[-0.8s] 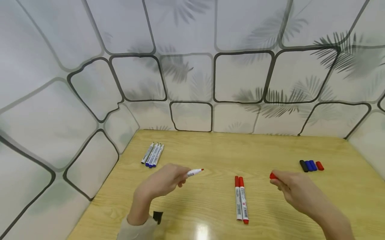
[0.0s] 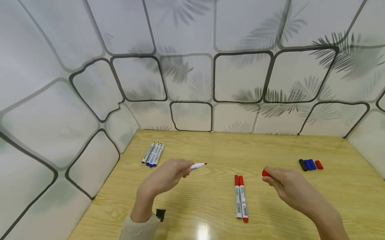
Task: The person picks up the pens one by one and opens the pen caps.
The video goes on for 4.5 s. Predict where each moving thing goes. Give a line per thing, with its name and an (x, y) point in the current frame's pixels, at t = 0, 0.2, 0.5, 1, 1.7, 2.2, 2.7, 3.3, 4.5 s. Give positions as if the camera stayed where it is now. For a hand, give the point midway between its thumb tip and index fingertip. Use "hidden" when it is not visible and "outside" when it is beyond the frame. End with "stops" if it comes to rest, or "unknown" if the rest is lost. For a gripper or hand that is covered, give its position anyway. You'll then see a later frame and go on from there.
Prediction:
white marker with red end: (190, 168) (189, 167) (187, 165) (186, 163) (180, 157) (179, 152) (172, 151) (164, 150) (163, 149)
red marker cap: (266, 173) (265, 174) (266, 175) (266, 175) (267, 177) (270, 178) (272, 179) stops
left hand: (191, 172) (191, 171) (188, 169) (190, 165) (184, 157) (182, 152) (176, 145) (166, 146) (162, 149)

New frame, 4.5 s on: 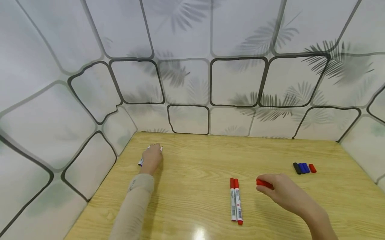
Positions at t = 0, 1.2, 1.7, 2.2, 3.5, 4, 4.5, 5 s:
white marker with red end: (160, 151) (158, 159) stops
red marker cap: (263, 183) (267, 181) (269, 179) (282, 174) hidden (314, 166) (315, 168) (316, 169)
left hand: (159, 151) (165, 146) (164, 153) (167, 152) stops
right hand: (255, 189) (259, 184) (262, 180) (277, 176) unknown

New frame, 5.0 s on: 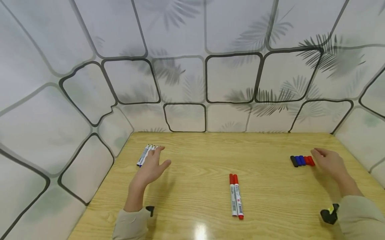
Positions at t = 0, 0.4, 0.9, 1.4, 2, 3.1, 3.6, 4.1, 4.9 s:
white marker with grey label: (233, 197) (233, 197) (233, 197) (233, 197) (233, 198) (232, 195) (228, 198) (215, 196) (212, 176)
dark red marker cap: (231, 179) (231, 179) (231, 179) (231, 179) (232, 180) (230, 178) (228, 175) (224, 177) (223, 165)
left hand: (167, 153) (173, 154) (193, 163) (219, 177) (232, 184) (229, 185) (227, 192) (219, 189) (216, 174)
right hand: (313, 150) (298, 146) (267, 159) (248, 170) (245, 173) stops

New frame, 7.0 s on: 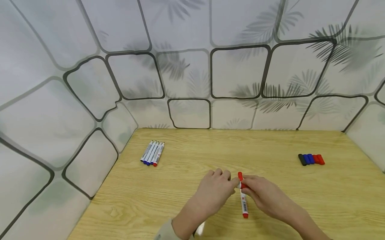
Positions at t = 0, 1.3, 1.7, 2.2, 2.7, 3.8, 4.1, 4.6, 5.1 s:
white marker with grey label: (235, 184) (190, 160) (201, 161) (203, 163) (203, 163) (200, 163) (197, 162) (196, 160) (190, 155)
dark red marker cap: (245, 186) (288, 171) (270, 173) (270, 172) (272, 170) (286, 155) (290, 152) stops
left hand: (234, 187) (197, 163) (205, 163) (207, 165) (207, 165) (206, 164) (204, 162) (202, 161) (196, 154)
right hand: (240, 189) (281, 177) (268, 177) (265, 176) (269, 173) (280, 158) (284, 155) (288, 154) (289, 154)

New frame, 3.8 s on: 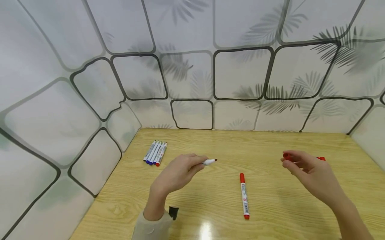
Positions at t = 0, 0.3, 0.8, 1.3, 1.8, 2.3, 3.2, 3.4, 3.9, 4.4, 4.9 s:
white marker with grey label: (202, 164) (199, 162) (198, 160) (192, 156) (179, 149) (170, 149) (168, 148) stops
dark red marker cap: (288, 157) (292, 154) (296, 154) (295, 154) (293, 155) stops
left hand: (207, 165) (205, 163) (204, 161) (198, 155) (185, 144) (174, 144) (169, 150) (169, 150) (167, 150) stops
right hand: (282, 160) (286, 157) (290, 156) (291, 156) (289, 158) stops

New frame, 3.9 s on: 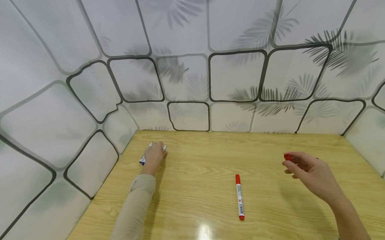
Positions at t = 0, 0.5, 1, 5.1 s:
dark red marker cap: (288, 157) (287, 158) (286, 158) (322, 162)
left hand: (164, 151) (163, 152) (163, 149) (173, 155)

